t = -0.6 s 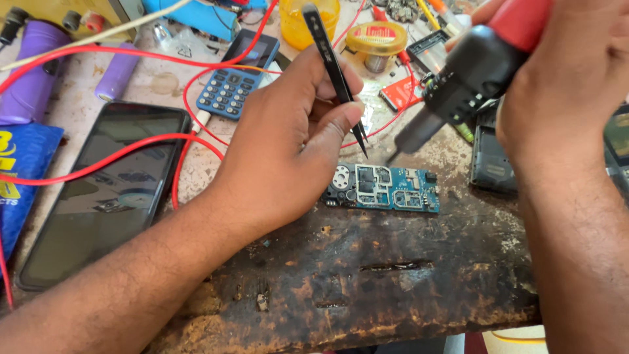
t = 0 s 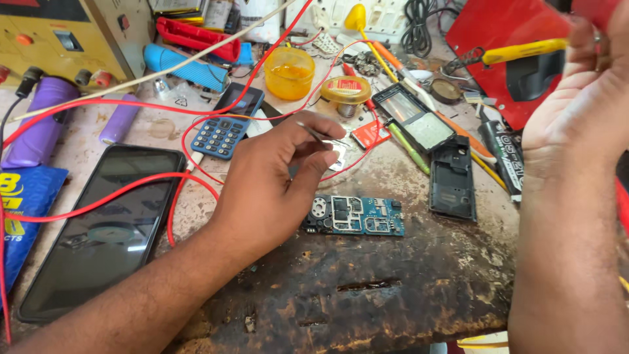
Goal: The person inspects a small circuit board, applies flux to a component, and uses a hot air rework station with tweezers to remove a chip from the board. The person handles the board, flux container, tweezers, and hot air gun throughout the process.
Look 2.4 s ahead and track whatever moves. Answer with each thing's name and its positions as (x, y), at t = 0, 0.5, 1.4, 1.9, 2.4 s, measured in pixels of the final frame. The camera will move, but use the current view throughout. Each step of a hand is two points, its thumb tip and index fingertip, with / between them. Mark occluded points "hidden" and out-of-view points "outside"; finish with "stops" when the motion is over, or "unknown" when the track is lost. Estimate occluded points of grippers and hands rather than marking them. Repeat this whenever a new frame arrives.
black metal tweezers: (320, 137) (321, 140) (328, 137) (345, 158) (356, 172)
red and black hot air gun: (602, 14) (586, 29) (558, 56) stops
left hand: (328, 156)/(334, 137) (337, 158)/(337, 143) (336, 157)/(334, 147) (355, 172)/(357, 154) (354, 183)/(371, 158)

